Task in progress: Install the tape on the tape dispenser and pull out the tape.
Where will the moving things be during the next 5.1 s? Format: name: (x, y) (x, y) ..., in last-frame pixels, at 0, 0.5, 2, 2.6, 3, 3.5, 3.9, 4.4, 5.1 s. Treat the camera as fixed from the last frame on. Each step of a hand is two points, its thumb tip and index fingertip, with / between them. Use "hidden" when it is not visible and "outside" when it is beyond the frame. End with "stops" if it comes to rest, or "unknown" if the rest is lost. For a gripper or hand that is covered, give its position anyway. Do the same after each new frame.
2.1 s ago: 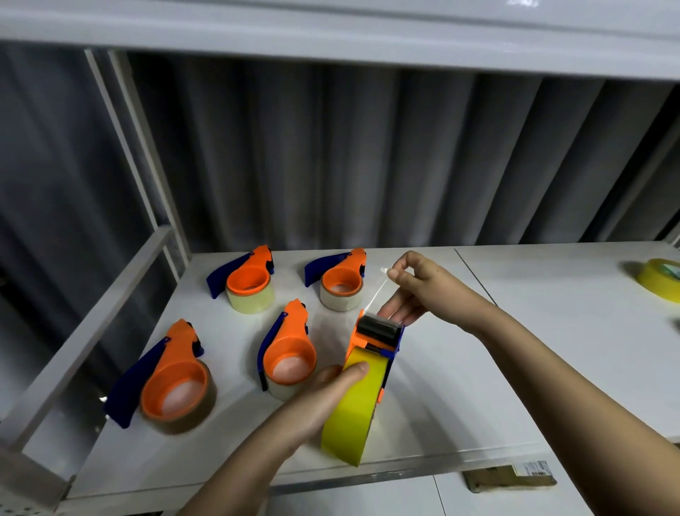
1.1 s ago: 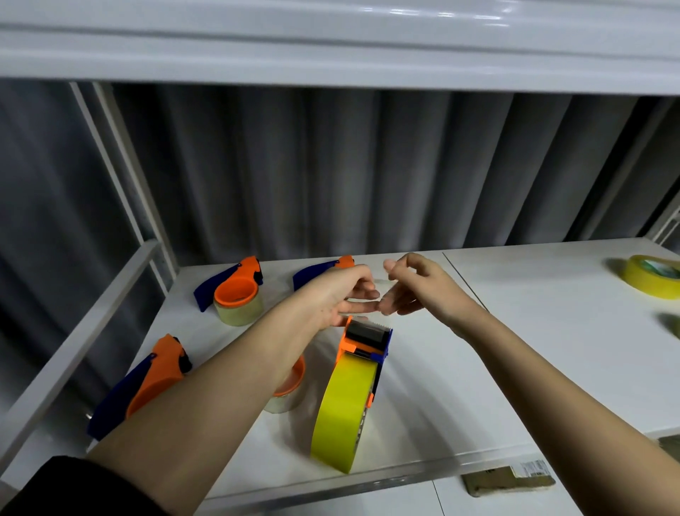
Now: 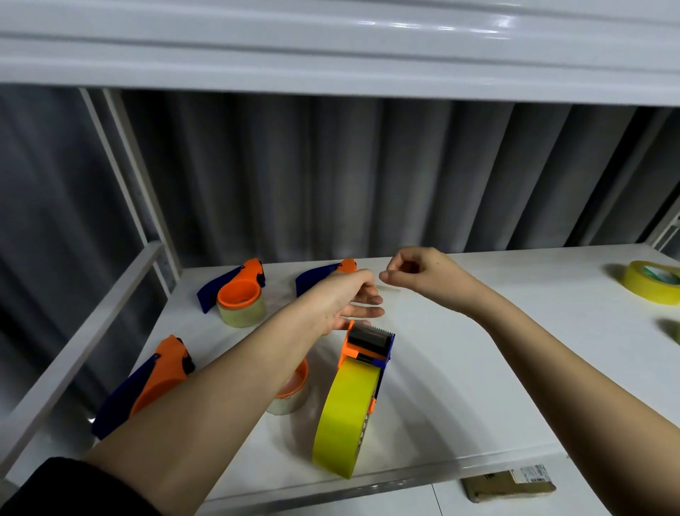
left hand: (375, 286)/(375, 294) (372, 287)/(376, 296) (370, 293)/(365, 296) (366, 296)/(366, 299) (373, 275)/(368, 296) (370, 294)/(373, 299) (366, 299)/(368, 307) (370, 292)/(369, 306) (364, 313)/(364, 313)
right hand: (378, 272)/(386, 279) (378, 272)/(381, 288) (384, 270)/(381, 285) (372, 287)/(380, 293) (375, 294)/(373, 308) (375, 297)/(372, 309) (372, 284)/(374, 294) (373, 302)/(375, 310) (374, 303)/(369, 322)

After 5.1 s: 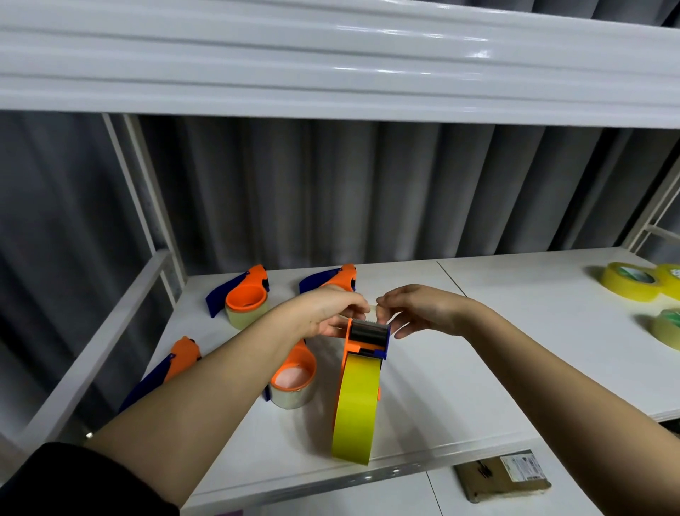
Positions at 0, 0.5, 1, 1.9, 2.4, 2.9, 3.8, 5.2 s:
orange and blue tape dispenser with yellow tape: (359, 389) (363, 390) (363, 390) (359, 380) (360, 369) (352, 352) (343, 350) (385, 351)
left hand: (368, 308)/(369, 308) (362, 311)/(361, 313) (364, 323)/(362, 330) (326, 335)/(327, 338) (379, 371)/(372, 375) (350, 336)/(347, 334) (351, 327)/(353, 328) (410, 384)/(394, 361)
right hand: (377, 299)/(373, 316) (369, 308)/(367, 323) (371, 320)/(367, 331) (370, 318)/(363, 316) (386, 306)/(357, 316) (406, 278)/(354, 298) (399, 280)/(373, 295) (392, 345)/(396, 360)

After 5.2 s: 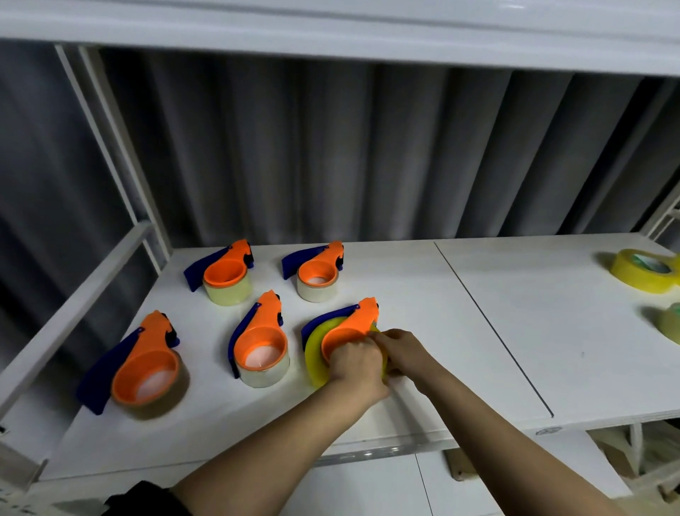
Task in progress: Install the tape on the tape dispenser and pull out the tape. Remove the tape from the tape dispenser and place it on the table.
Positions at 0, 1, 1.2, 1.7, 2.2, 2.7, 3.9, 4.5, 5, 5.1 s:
orange and blue tape dispenser with yellow tape: (340, 338) (259, 369) stops
orange and blue tape dispenser: (258, 336) (265, 324) (262, 323) (241, 318) (242, 318) (240, 299) (260, 266) (250, 262) (253, 264) (256, 265)
thin whitish tape roll: (263, 371) (276, 374) (275, 362) (272, 334) (250, 320) (257, 320) (273, 304) (276, 300) stops
left hand: (381, 370)/(369, 345) (281, 340)/(264, 327) (283, 362)/(268, 348) (269, 327)/(267, 308) (219, 287)/(246, 285) (222, 284)/(249, 287) (237, 281)/(246, 281) (241, 287)/(256, 282) (234, 283)/(246, 277) (237, 283)/(247, 278)
right hand: (368, 328)/(371, 344) (298, 312)/(299, 307) (283, 329)/(286, 316) (274, 315)/(271, 298) (243, 302)/(252, 276) (246, 297)/(254, 284) (260, 279)/(281, 255) (269, 275)/(276, 262) (253, 309)/(271, 249) (254, 314)/(270, 254)

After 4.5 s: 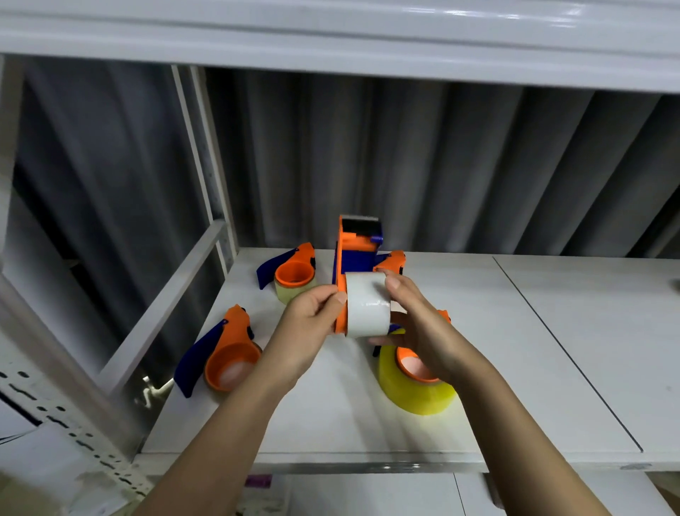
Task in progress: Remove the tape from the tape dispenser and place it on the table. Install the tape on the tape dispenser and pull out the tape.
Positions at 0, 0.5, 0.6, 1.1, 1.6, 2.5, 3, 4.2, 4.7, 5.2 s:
orange and blue tape dispenser: (353, 266) (349, 267) (350, 269) (357, 260) (349, 262) (331, 301) (333, 336) (331, 353) stops
thin whitish tape roll: (368, 304) (364, 301) (366, 302) (370, 300) (371, 294) (371, 295) (390, 297) (390, 304) (447, 289) (535, 291)
left hand: (343, 289)/(358, 285) (333, 284)/(339, 280) (335, 284)/(339, 281) (347, 287)/(354, 276) (336, 279)/(341, 265) (321, 280)/(314, 275) (338, 309)/(339, 320) (333, 294)/(320, 280) (392, 290)/(381, 266) (486, 296)/(467, 277)
right hand: (376, 280)/(371, 267) (357, 311)/(373, 255) (356, 316)/(371, 259) (369, 272)/(366, 271) (374, 267)/(367, 268) (357, 311)/(376, 254) (381, 290)/(400, 262) (378, 299)/(398, 266) (431, 291)/(447, 252) (524, 304)/(528, 269)

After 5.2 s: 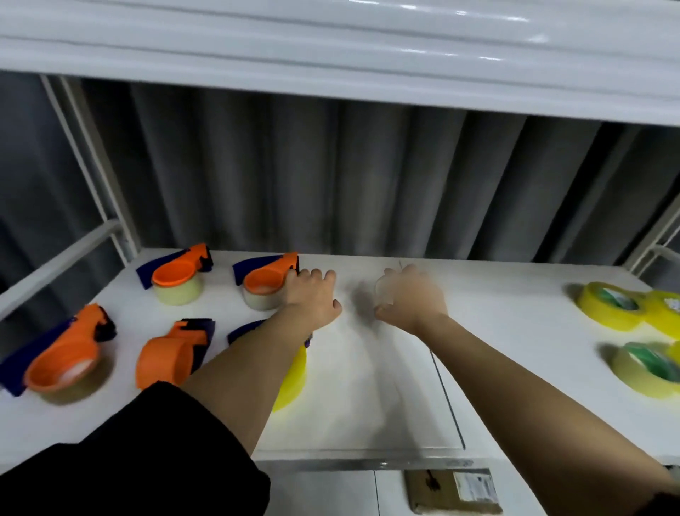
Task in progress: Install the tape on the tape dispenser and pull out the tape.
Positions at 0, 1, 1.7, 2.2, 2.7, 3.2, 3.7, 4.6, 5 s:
thin whitish tape roll: (389, 291) (543, 301) (632, 307) outside outside outside outside outside outside
left hand: (337, 295)/(326, 277) (496, 305)/(483, 286) (590, 311)/(573, 294) (653, 321)/(632, 303) outside outside outside outside outside
right hand: (375, 303)/(388, 270) (535, 310)/(544, 280) (634, 316)/(632, 282) outside outside outside outside outside outside

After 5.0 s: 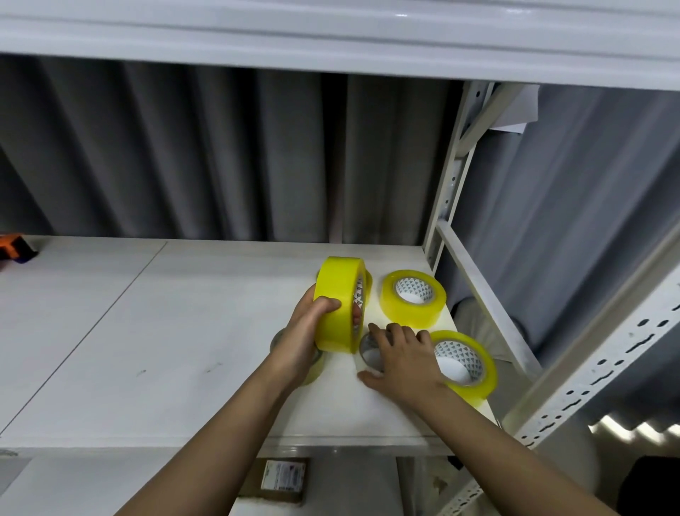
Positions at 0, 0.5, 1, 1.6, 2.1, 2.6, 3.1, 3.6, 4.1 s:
thin whitish tape roll: (373, 352) (383, 363) (383, 363) (383, 363) (383, 363) (383, 363) hidden hidden hidden
large yellow tape roll: (341, 304) (354, 299) (365, 312) (269, 315) (173, 293) (137, 300) (11, 294) outside outside
left hand: (343, 295)/(345, 283) (369, 334)/(363, 294) (389, 359)/(375, 317) (257, 301)/(276, 289) (155, 295)/(168, 283) (113, 297)/(100, 305) outside outside outside
right hand: (358, 370)/(379, 340) (387, 279)/(362, 281) (395, 278)/(357, 288) (248, 329)/(278, 270) (158, 290)/(157, 285) (120, 286)/(120, 288) outside outside outside

